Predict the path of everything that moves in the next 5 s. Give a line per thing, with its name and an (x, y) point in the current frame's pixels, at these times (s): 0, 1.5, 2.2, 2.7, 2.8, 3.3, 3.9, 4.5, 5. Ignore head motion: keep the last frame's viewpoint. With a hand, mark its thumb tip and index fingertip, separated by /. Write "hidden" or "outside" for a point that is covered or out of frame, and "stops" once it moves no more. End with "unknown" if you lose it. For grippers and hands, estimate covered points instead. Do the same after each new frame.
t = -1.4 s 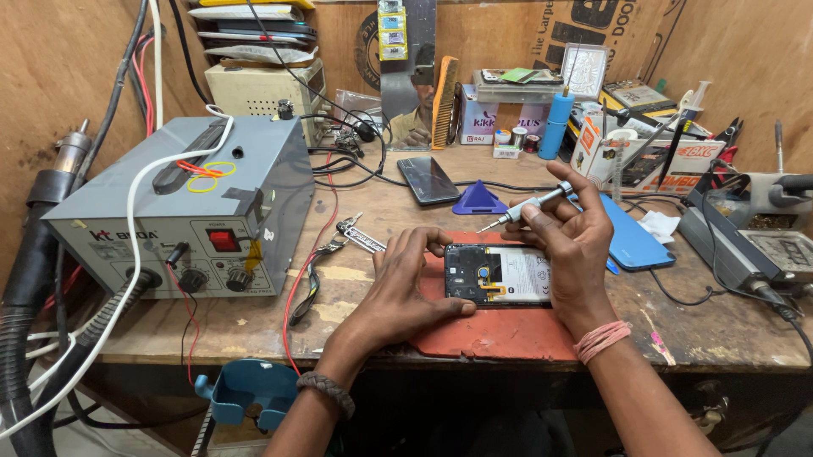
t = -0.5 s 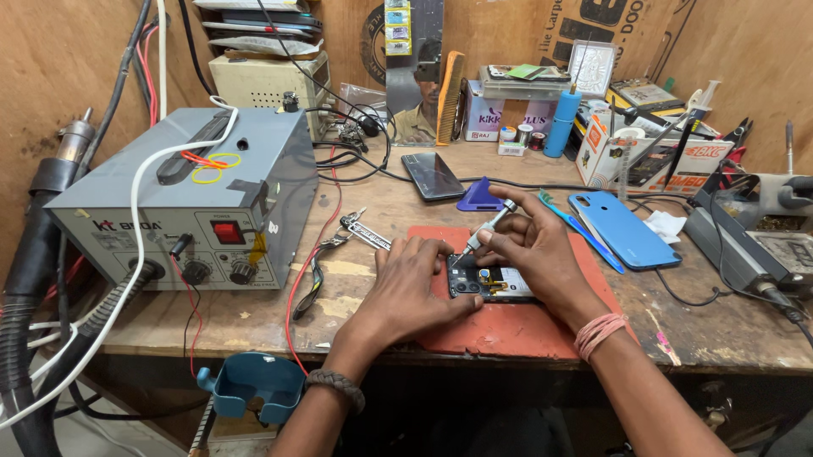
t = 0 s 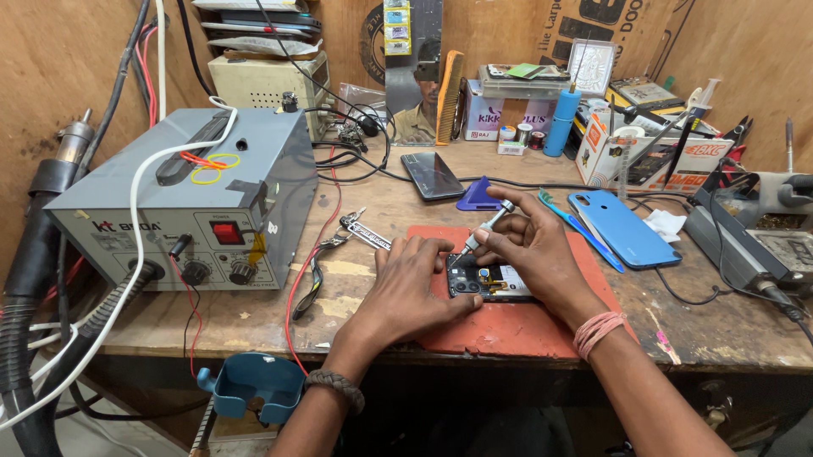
left hand: (476, 306)/(446, 248) (476, 308)/(447, 247) (477, 307)/(447, 244) (476, 309)/(447, 242) (477, 308)/(450, 237) (478, 307)/(449, 234) (430, 268)/(436, 244) (431, 268)/(439, 244) (438, 266)/(443, 261)

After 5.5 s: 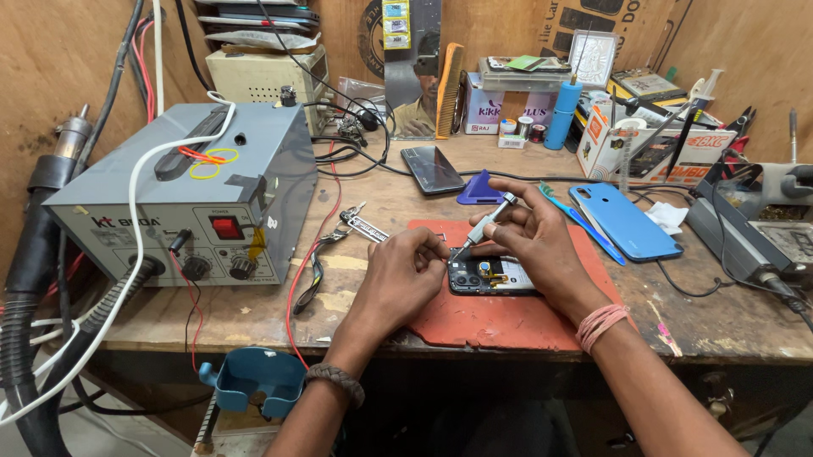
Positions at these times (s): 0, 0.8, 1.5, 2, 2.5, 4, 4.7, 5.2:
silver precision screwdriver: (481, 227) (488, 221) (526, 202) (526, 201) (493, 225) stops
left hand: (437, 259)/(440, 254) (452, 270)/(439, 240) (474, 304)/(453, 236) (475, 303)/(454, 232) stops
right hand: (488, 226)/(490, 184) (494, 220)/(497, 182) (538, 203)/(550, 156) (534, 204)/(547, 158) (496, 230)/(497, 181) (494, 225)/(496, 182) (490, 226)/(495, 180) (486, 228)/(494, 175)

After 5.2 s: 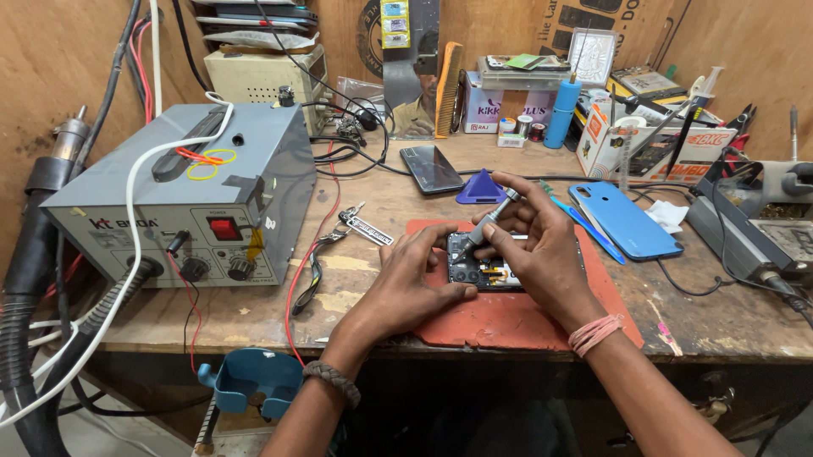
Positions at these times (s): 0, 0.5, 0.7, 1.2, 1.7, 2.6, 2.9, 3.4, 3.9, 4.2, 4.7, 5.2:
silver precision screwdriver: (485, 225) (481, 230) (479, 231) (479, 233) (480, 232) (481, 232) (480, 233) (479, 231) (471, 236) (473, 231) stops
left hand: (474, 299)/(454, 228) (474, 300)/(448, 236) (473, 303)/(450, 240) (444, 264)/(437, 259) (446, 267)/(439, 262) (445, 264)/(443, 259) (444, 263)/(442, 259) (445, 265)/(442, 259) (446, 263)/(445, 251) (463, 299)/(453, 241) (469, 291)/(453, 233) (467, 292)/(453, 241)
right hand: (484, 228)/(492, 175) (480, 229)/(485, 181) (480, 233)/(481, 183) (480, 233)/(483, 187) (481, 233)/(484, 185) (483, 230)/(486, 182) (482, 231)/(485, 182) (476, 235)/(482, 181) (469, 244)/(474, 177) (474, 244)/(481, 172) (471, 234)/(472, 174) (465, 236)/(472, 181)

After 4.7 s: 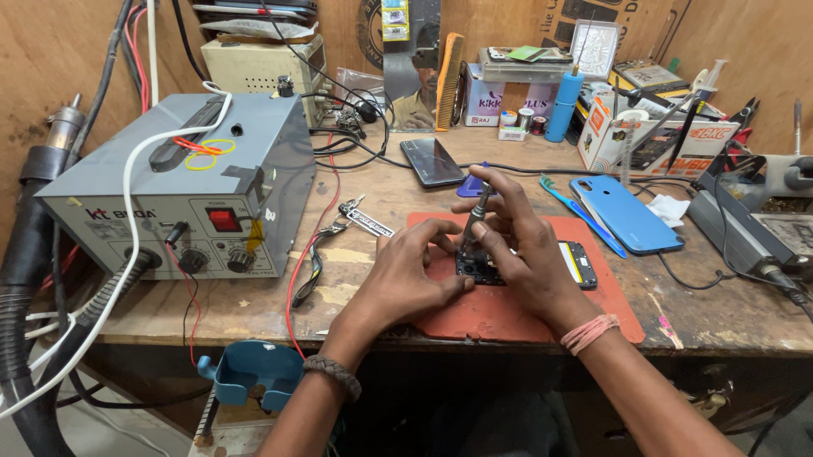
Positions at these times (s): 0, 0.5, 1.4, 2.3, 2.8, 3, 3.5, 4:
right hand: (475, 228)/(476, 167) (468, 229)/(476, 174) (477, 236)/(480, 169) (466, 238)/(476, 174) (468, 235)/(476, 173) (484, 246)/(478, 173) (458, 244)/(477, 172) (488, 205)/(480, 172)

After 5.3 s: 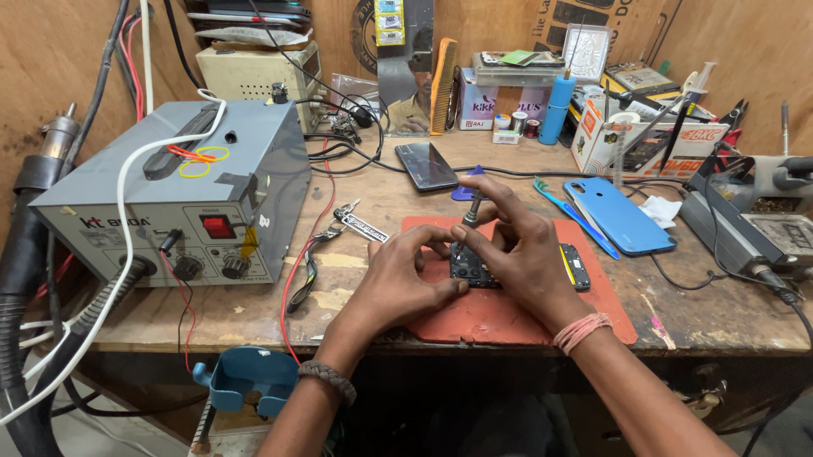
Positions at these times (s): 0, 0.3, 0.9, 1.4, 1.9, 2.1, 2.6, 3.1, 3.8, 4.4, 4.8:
silver precision screwdriver: (469, 221) (470, 221) (466, 224) (484, 208) (508, 201) (494, 204) (504, 204) (512, 204) (509, 203) (514, 204) (498, 227)
opened smartphone with exposed internals: (516, 265) (516, 265) (515, 266) (514, 266) (509, 265) (509, 265) (509, 265) (509, 265) (509, 265) (504, 257) (500, 254)
left hand: (465, 291)/(447, 243) (465, 289)/(449, 239) (465, 288)/(451, 238) (457, 276)/(455, 225) (427, 260)/(435, 244) (434, 262)/(433, 249) (417, 246)/(397, 260) (415, 248)/(397, 267) (451, 268)/(448, 252) (474, 283)/(445, 217) (449, 276)/(447, 238)
right hand: (459, 234)/(464, 174) (468, 238)/(471, 178) (464, 239)/(462, 178) (484, 209)/(494, 168) (514, 201)/(526, 184) (499, 203)/(509, 193) (507, 202)/(518, 187) (510, 197)/(535, 170) (502, 206)/(534, 152) (513, 209)/(536, 158) (500, 228)/(500, 186)

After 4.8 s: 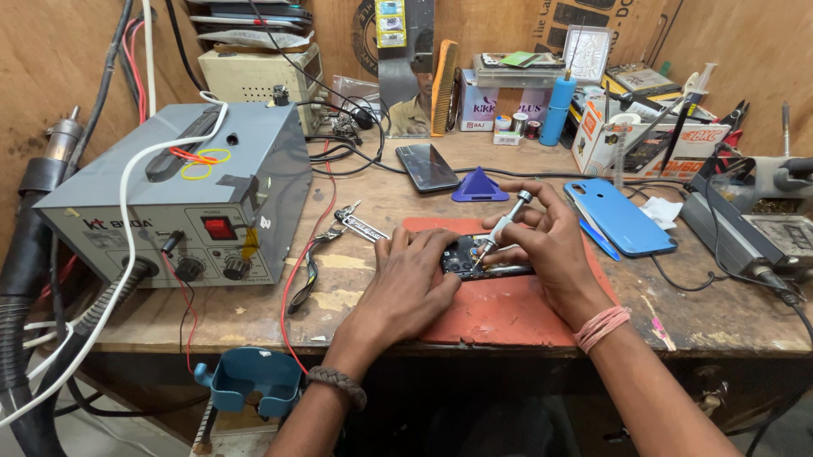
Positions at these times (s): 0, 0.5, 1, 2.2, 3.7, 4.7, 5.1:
left hand: (451, 277)/(450, 239) (441, 271)/(454, 236) (441, 273)/(454, 239) (457, 280)/(459, 273) stops
right hand: (503, 229)/(502, 187) (494, 236)/(498, 190) (490, 236)/(495, 192) (491, 238)/(494, 189) (487, 222)/(509, 172) (475, 234)/(494, 180) (474, 235)/(494, 181)

